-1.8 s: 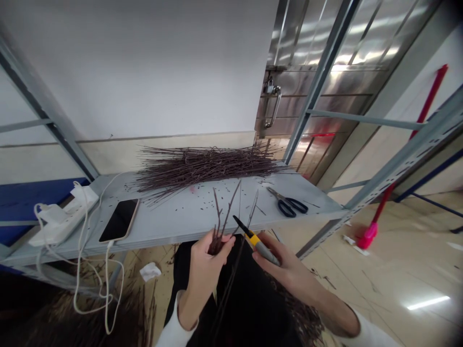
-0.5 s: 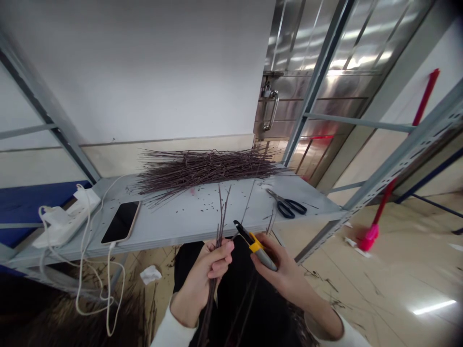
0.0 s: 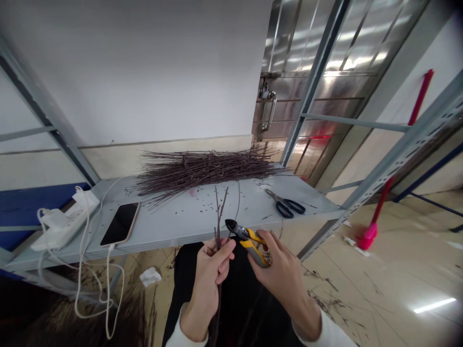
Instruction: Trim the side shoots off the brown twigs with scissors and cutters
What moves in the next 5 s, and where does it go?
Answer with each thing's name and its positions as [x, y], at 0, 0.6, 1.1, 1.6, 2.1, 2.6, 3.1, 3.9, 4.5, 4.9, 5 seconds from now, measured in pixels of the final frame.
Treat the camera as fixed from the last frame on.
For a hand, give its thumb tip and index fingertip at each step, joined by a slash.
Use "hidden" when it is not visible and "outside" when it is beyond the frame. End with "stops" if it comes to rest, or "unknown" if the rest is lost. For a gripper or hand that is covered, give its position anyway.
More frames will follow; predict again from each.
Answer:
yellow-handled cutters: [250, 241] [247, 258] [251, 249] [252, 246] [260, 262] [254, 254] [252, 245] [256, 254] [262, 250] [261, 261] [262, 260]
left hand: [235, 240]/[228, 248] [231, 243]/[226, 250] [233, 242]/[226, 249] [229, 243]/[223, 254] [238, 251]/[222, 256] [236, 243]/[224, 251] [229, 244]/[227, 257] [239, 246]/[227, 256] [239, 249]/[223, 255] stops
right hand: [254, 251]/[253, 237] [248, 275]/[245, 283] [245, 263]/[247, 264] [259, 250]/[253, 235] [257, 281]/[253, 274] [252, 270]/[250, 268] [255, 260]/[255, 253] [250, 264]/[247, 252] [268, 262]/[255, 243] [263, 283]/[258, 278] [261, 277]/[256, 267]

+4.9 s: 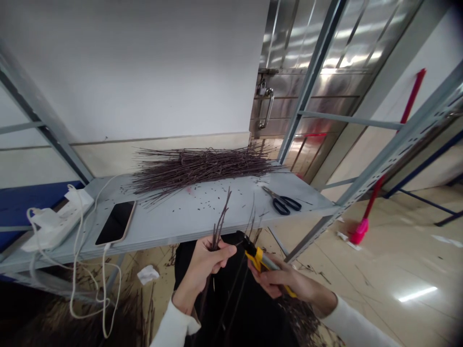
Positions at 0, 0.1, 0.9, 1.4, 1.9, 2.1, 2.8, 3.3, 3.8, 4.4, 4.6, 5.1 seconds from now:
yellow-handled cutters: [258, 258] [260, 257] [240, 255] [240, 262] [247, 248] [298, 226] [271, 189] [250, 192] stops
small bunch of brown twigs: [214, 247] [216, 249] [215, 255] [208, 256] [206, 252] [198, 251] [202, 253] [195, 253] [196, 252] [199, 272] stops
left hand: [238, 247]/[224, 251] [239, 247]/[224, 253] [222, 248]/[223, 262] [223, 246]/[220, 256] [225, 243]/[216, 255] [218, 238]/[209, 248] [219, 242]/[213, 240] [209, 242]/[209, 238] [209, 245]/[209, 238] [217, 266]/[212, 244] [218, 272]/[213, 249] [215, 275]/[212, 267]
right hand: [260, 279]/[256, 274] [259, 273]/[253, 264] [235, 275]/[236, 273] [245, 288]/[238, 289] [249, 256]/[248, 241] [285, 232]/[290, 225] [268, 200]/[271, 196] [248, 197]/[251, 190] [243, 242]/[240, 245] [218, 266]/[212, 264] [218, 270]/[211, 263] [283, 220]/[276, 221]

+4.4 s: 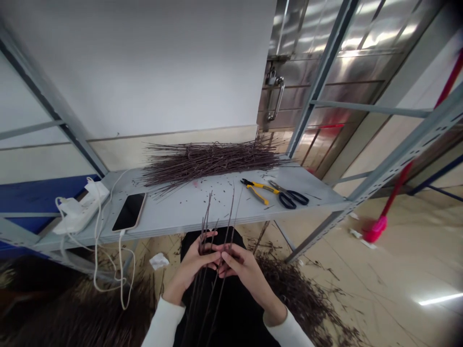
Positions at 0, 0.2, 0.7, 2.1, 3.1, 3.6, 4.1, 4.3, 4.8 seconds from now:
dark-handled scissors: [287, 195] [287, 195] [287, 195] [289, 197] [255, 209] [250, 200] [250, 198] [250, 198] [257, 205]
small bunch of brown twigs: [204, 257] [204, 258] [200, 257] [206, 218] [205, 215] [203, 212] [200, 215] [200, 215] [196, 216]
left hand: [220, 253]/[216, 233] [221, 258]/[217, 238] [218, 260]/[215, 253] [217, 213]/[217, 210] [218, 209]/[216, 211] [216, 206]/[216, 208] [212, 209]/[214, 209] [213, 208]/[215, 209] [211, 211]/[213, 211]
right hand: [221, 253]/[216, 251] [221, 256]/[215, 250] [287, 213]/[280, 214] [284, 201]/[288, 197] [248, 208]/[245, 213] [244, 204]/[244, 207] [244, 205]/[239, 199] [244, 207]/[239, 200] [245, 209]/[259, 204]

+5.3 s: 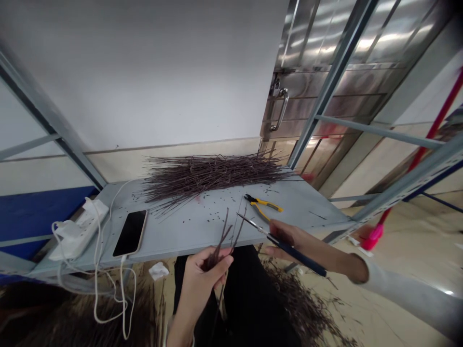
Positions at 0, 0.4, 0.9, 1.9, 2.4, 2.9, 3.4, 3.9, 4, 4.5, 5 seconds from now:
yellow-handled cutters: [260, 205] [260, 205] [260, 205] [260, 205] [260, 205] [260, 205] [260, 205] [266, 204] [268, 203] [287, 229] [276, 238]
dark-handled scissors: [277, 242] [288, 250] [283, 254] [285, 245] [302, 245] [303, 222] [303, 209] stops
small bunch of brown twigs: [216, 258] [238, 268] [237, 267] [222, 262] [205, 249] [208, 257] [212, 262] [213, 264] [212, 263] [218, 263] [215, 265]
left hand: [231, 254]/[232, 253] [240, 267]/[246, 259] [239, 268]/[246, 256] [237, 262]/[240, 262] [219, 244]/[219, 240] [218, 256]/[219, 256] [226, 259]/[224, 257] [227, 258]/[224, 260] [226, 257]/[223, 260] [233, 255]/[230, 263] [231, 255]/[227, 264]
right hand: [263, 249]/[278, 243] [268, 250]/[283, 241] [267, 252]/[282, 244] [266, 259]/[283, 243] [289, 247]/[298, 236] unknown

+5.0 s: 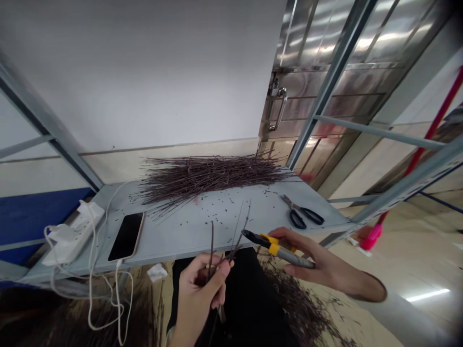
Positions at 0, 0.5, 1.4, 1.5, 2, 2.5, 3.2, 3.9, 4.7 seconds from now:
yellow-handled cutters: [273, 247] [275, 247] [278, 251] [277, 249] [260, 239] [257, 249] [265, 260] [270, 246] [390, 229]
small bunch of brown twigs: [211, 273] [207, 272] [214, 278] [215, 278] [221, 280] [206, 264] [217, 262] [206, 259] [204, 251]
left hand: [228, 262]/[224, 271] [225, 260]/[223, 268] [233, 266]/[226, 273] [233, 267]/[228, 274] [240, 265]/[234, 276] [223, 251]/[221, 258] [235, 257]/[232, 255] [224, 253]/[223, 253] [217, 244]/[216, 242]
right hand: [282, 266]/[269, 239] [284, 263]/[269, 240] [283, 265]/[267, 243] [280, 264]/[267, 245] [267, 247]/[262, 226] [253, 264]/[249, 261] [263, 275]/[251, 266] [267, 257]/[263, 240] [370, 236]/[340, 228]

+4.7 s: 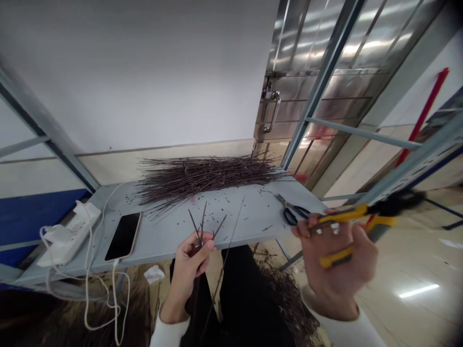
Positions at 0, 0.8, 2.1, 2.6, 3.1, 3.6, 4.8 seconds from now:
yellow-handled cutters: [364, 219] [246, 212] stops
dark-handled scissors: [292, 210] [292, 210] [292, 210] [292, 210] [292, 210] [292, 210] [299, 226]
small bunch of brown twigs: [200, 247] [196, 250] [172, 302] [197, 253] [215, 239] [223, 239] [211, 232]
left hand: [212, 239]/[211, 239] [210, 240]/[214, 238] [190, 329]/[199, 278] [211, 252]/[216, 252] [232, 235]/[230, 233] [244, 242]/[240, 238] [228, 233]/[225, 234]
right hand: [350, 227]/[325, 221] [243, 219]/[251, 210] [177, 314]/[170, 315] [202, 287]/[200, 273] [232, 237]/[230, 248] [248, 235]/[248, 239] [295, 228]/[286, 231]

